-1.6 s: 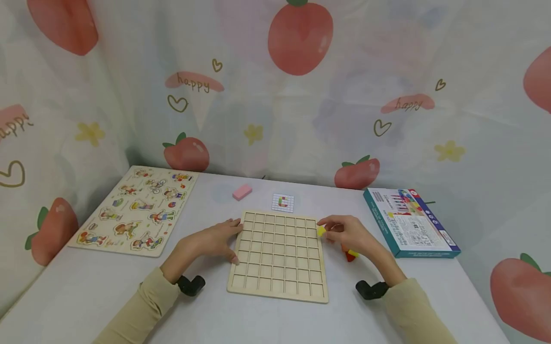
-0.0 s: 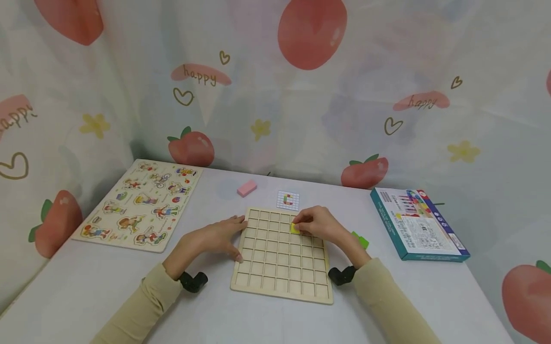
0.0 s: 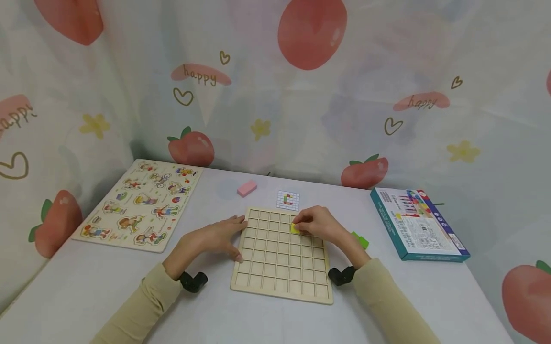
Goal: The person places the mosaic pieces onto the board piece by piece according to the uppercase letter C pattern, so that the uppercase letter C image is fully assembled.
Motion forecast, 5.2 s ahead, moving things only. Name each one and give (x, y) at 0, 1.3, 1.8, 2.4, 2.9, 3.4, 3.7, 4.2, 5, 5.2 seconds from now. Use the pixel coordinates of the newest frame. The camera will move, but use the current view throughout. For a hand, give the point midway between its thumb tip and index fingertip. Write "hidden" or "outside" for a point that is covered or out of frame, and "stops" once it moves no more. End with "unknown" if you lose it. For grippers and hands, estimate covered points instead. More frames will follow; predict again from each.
red square mosaic piece: hidden hidden (333, 232) (333, 232) (332, 232) (332, 230) (332, 233) (324, 226) (300, 224) (293, 225)
right hand: (304, 226) (320, 225) (342, 225) (351, 227) (343, 229) (340, 230) (339, 228) (335, 224) (311, 222) (305, 223)

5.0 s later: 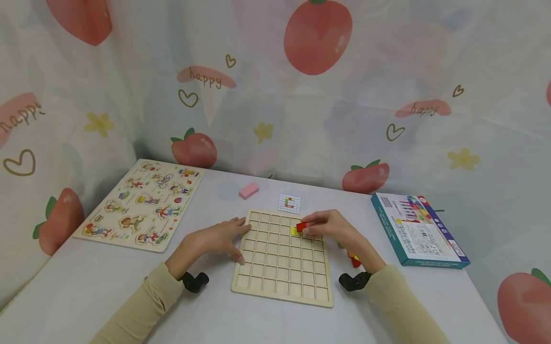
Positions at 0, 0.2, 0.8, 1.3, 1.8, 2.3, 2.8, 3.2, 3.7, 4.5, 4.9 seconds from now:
red square mosaic piece: (301, 226) (294, 228) (285, 227) stops
right hand: (312, 225) (306, 226) (296, 226) (295, 229) (302, 226) (321, 225) (342, 233) (357, 242) (368, 252) (367, 256) (364, 253)

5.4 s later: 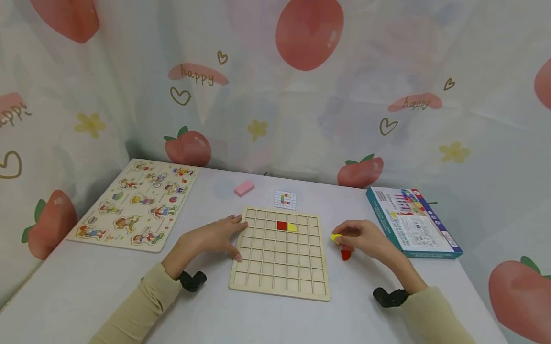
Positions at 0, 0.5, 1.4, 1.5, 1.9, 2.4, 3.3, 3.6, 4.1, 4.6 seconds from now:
yellow quarter-circle mosaic piece: (336, 237) (316, 227) (281, 221) (278, 222) (271, 224) stops
right hand: (342, 235) (324, 226) (291, 220) (288, 220) (279, 220) (279, 221) (300, 219) (317, 221) (337, 221) (350, 224)

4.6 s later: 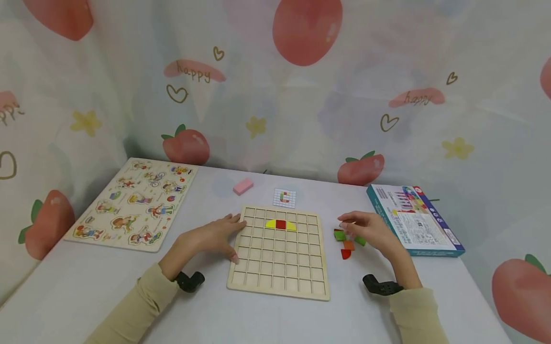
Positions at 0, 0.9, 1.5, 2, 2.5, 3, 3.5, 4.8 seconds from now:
green square mosaic piece: (339, 235) (339, 236) (340, 235) (340, 230) (330, 228) (321, 229) (307, 228) (269, 231)
right hand: (350, 222) (347, 233) (350, 235) (348, 225) (341, 226) (333, 227) (319, 227) (281, 231)

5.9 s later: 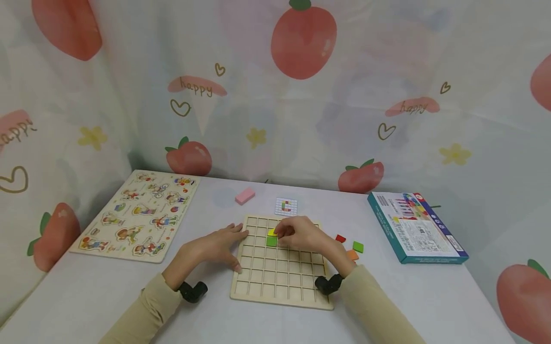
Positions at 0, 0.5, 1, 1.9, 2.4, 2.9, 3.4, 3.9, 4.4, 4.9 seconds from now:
green square mosaic piece: (358, 247) (358, 247) (358, 247) (358, 247) (357, 247) (357, 244) (351, 243) (337, 241) (319, 241) (302, 239)
right hand: (286, 238) (303, 233) (327, 231) (364, 240) (366, 244) (364, 245) (359, 236) (349, 237) (332, 239) (315, 239)

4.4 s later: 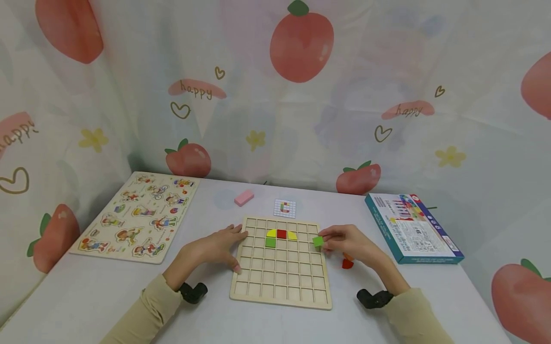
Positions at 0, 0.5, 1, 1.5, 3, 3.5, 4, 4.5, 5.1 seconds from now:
green square mosaic piece: (318, 241) (301, 240) (286, 245) (274, 248) (269, 252) stops
right hand: (330, 239) (313, 239) (299, 244) (287, 248) (280, 252) (283, 253) (297, 251) (315, 249) (338, 246)

